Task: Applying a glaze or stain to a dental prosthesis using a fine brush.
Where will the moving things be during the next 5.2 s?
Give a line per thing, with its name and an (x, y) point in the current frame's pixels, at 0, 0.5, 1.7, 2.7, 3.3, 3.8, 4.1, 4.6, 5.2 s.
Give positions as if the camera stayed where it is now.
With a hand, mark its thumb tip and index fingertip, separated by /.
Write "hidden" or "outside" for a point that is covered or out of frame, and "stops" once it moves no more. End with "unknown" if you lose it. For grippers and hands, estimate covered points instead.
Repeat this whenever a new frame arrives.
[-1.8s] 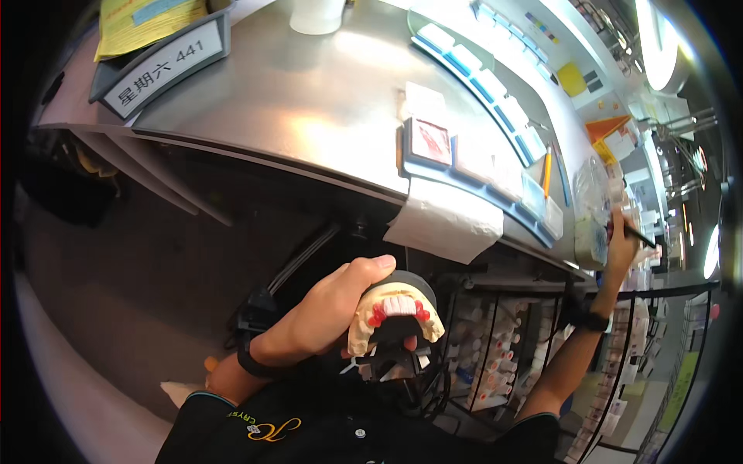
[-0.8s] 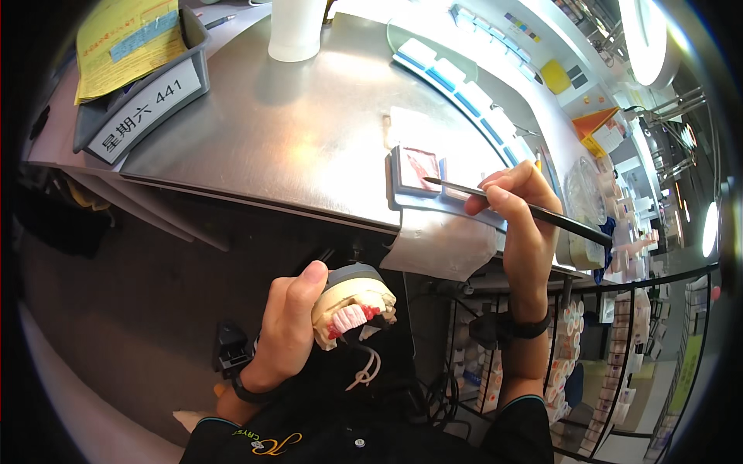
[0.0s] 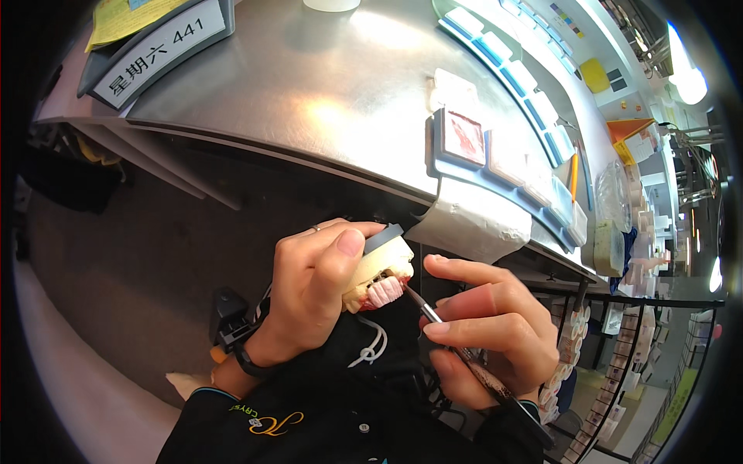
dental model on hinged articulator: (378, 271) (384, 276) (388, 275) (388, 279) (388, 280) (386, 282) (406, 301) (449, 311) (452, 306)
fine black-handled brush: (475, 367) (466, 381) (490, 389) (474, 376) (482, 376) (524, 355) (567, 289) (548, 312) (545, 317)
white paper tissue: (472, 220) (472, 220) (472, 220) (472, 220) (472, 220) (472, 220) (472, 220) (485, 231) (477, 230)
left hand: (352, 229)/(381, 237) (359, 247)/(376, 236) (380, 263)/(375, 230) (373, 246)/(380, 242) (370, 238)/(384, 261) (365, 245)/(366, 276) (384, 250)/(404, 284) (448, 262)/(474, 287) (448, 252)/(473, 282)
right hand: (429, 344)/(434, 322) (415, 340)/(435, 337) (433, 347)/(450, 342) (423, 340)/(443, 330) (430, 341)/(445, 331) (475, 340)/(513, 311) (542, 251)/(516, 274) (501, 276)/(476, 253) (498, 282)/(470, 262)

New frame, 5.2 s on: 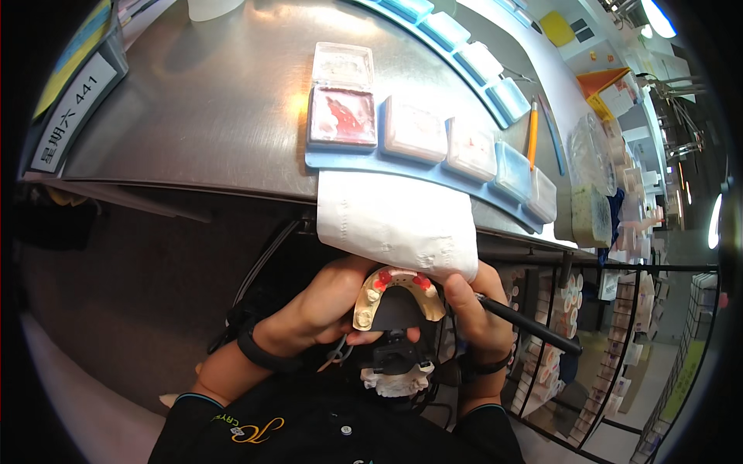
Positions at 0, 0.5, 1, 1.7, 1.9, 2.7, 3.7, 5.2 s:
dental model on hinged articulator: (397, 307) (348, 320) (307, 311) stops
fine black-handled brush: (509, 314) (643, 254) (391, 406) (390, 410) (395, 416) (391, 409) (396, 394) (407, 383)
left hand: (382, 247)/(421, 276) (319, 285)/(346, 287) (270, 277)/(324, 273) (272, 285)/(315, 261) (274, 284)/(317, 261) (271, 266)/(318, 273) (276, 259)/(307, 300) (282, 258)/(299, 313)
right hand: (440, 279)/(411, 255) (634, 199)/(619, 207) (349, 379)/(339, 372) (343, 369)/(350, 369) (346, 372)/(352, 371) (340, 367)/(345, 364) (342, 360)/(346, 350) (346, 354)/(354, 341)

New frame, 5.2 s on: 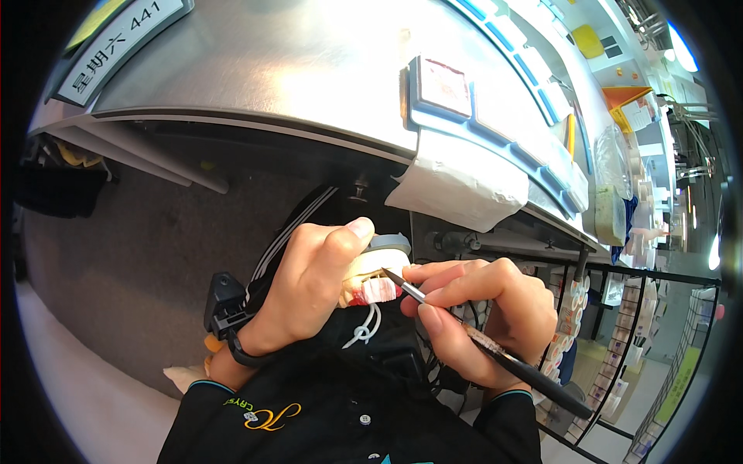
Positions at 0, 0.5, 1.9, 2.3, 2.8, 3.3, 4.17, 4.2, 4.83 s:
dental model on hinged articulator: (375, 271) (374, 275) (334, 261) (344, 256) (359, 264) (361, 261) (353, 262) stops
fine black-handled brush: (483, 340) (491, 338) (557, 162) (556, 246) (471, 380) (463, 383) (549, 194) (547, 193) (552, 188)
left hand: (353, 216)/(356, 277) (357, 222)/(358, 278) (275, 201)/(349, 229) (288, 202)/(358, 227) (314, 217)/(371, 226) (324, 223)/(359, 230) (305, 212)/(361, 231) (305, 211)/(361, 232) (299, 208)/(358, 228)
right hand: (420, 314)/(435, 298) (418, 316)/(436, 304) (503, 120)/(501, 124) (521, 227)/(505, 185) (407, 336)/(425, 331) (400, 331)/(417, 330) (506, 147)/(509, 137) stops

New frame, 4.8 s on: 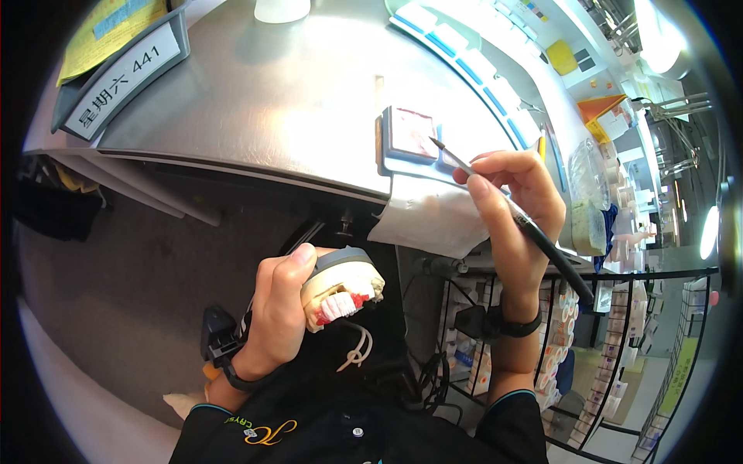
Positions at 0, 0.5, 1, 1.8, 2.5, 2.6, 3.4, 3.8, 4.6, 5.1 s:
dental model on hinged articulator: (342, 289) (327, 284) (307, 286) (341, 237) (366, 253) (358, 266) (359, 302) (362, 290) (361, 282) (360, 282)
fine black-handled brush: (517, 213) (522, 239) (530, 265) (510, 290) (500, 313) (489, 321) (461, 389) (448, 374) (415, 368) (415, 371)
left hand: (292, 245)/(345, 261) (274, 245)/(307, 254) (272, 229)/(332, 250) (305, 223)/(332, 185) (297, 185)/(394, 209) (291, 202)/(387, 226) (330, 258)/(382, 257) (342, 252)/(382, 251) (340, 249)/(368, 242) (340, 249)/(369, 242)
right hand: (469, 184)/(475, 172) (459, 193)/(461, 178) (508, 252)/(498, 241) (466, 285)/(494, 239) (462, 303)/(493, 273) (450, 315)/(478, 284) (405, 374)/(420, 358) (393, 354)/(414, 339) (372, 350)/(384, 339) (372, 349)/(384, 337)

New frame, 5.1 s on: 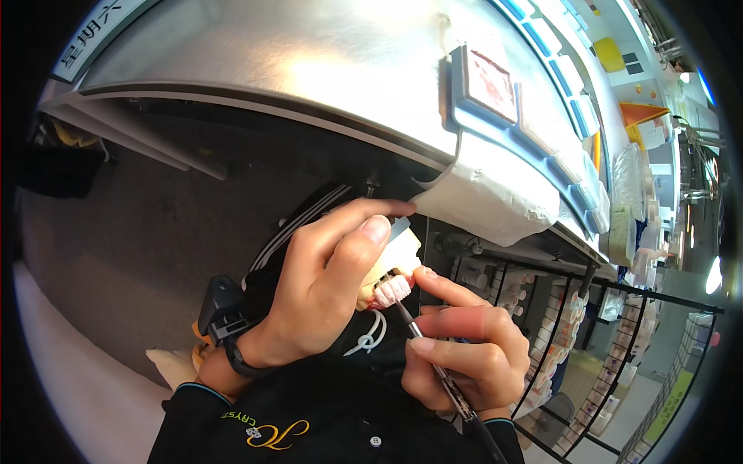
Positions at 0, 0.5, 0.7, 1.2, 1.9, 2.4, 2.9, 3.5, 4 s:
dental model on hinged articulator: (391, 264) (389, 266) (391, 265) (390, 265) (388, 267) (385, 262) (395, 275) (451, 297) (522, 331)
fine black-handled brush: (447, 382) (447, 380) (451, 380) (450, 380) (456, 377) (473, 368) (512, 360) (573, 368) (607, 382)
left hand: (373, 221)/(404, 214) (372, 220)/(406, 219) (373, 219)/(408, 223) (372, 215)/(411, 223) (378, 218)/(413, 227) (371, 213)/(410, 225) (328, 189)/(450, 227) (336, 242)/(452, 257) (461, 417)/(471, 269)
right hand: (396, 347)/(417, 340) (396, 345)/(413, 336) (396, 347)/(417, 336) (398, 344)/(415, 336) (404, 335)/(422, 331) (420, 341)/(455, 319) (473, 371)/(508, 278) (564, 335)/(592, 276) (598, 366)/(616, 301)

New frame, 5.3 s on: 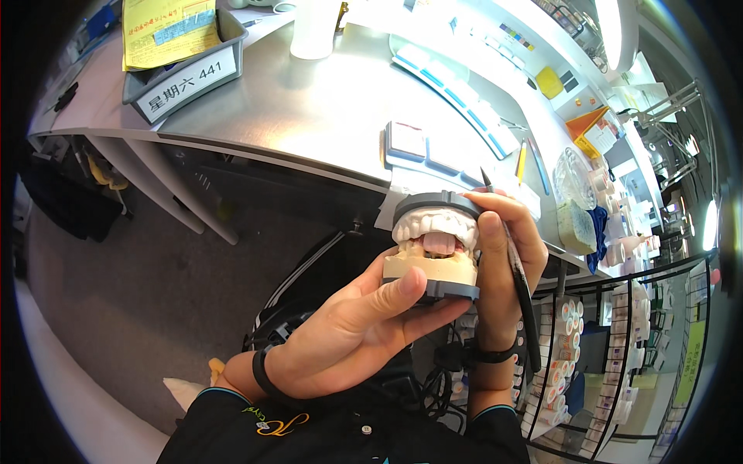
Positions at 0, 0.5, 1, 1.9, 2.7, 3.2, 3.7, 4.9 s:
dental model on hinged articulator: (435, 247) (402, 245) (392, 236) (373, 232) (371, 231) (368, 225) (339, 209) (331, 201)
fine black-handled brush: (515, 268) (615, 252) (496, 344) (471, 341) (476, 348) (471, 320) (504, 189) (419, 311)
left hand: (414, 264)/(442, 242) (414, 324)/(387, 213) (411, 320)/(362, 190) (390, 316)/(334, 198) (389, 320)/(333, 196) (391, 307)/(337, 185) (359, 291)/(324, 182) (366, 281)/(311, 170)
right hand: (482, 215)/(470, 197) (616, 219)/(606, 228) (466, 351)/(466, 314) (428, 328)/(454, 303) (425, 326)/(452, 311) (416, 309)/(450, 282) (470, 159)/(466, 161) (373, 292)/(392, 269)

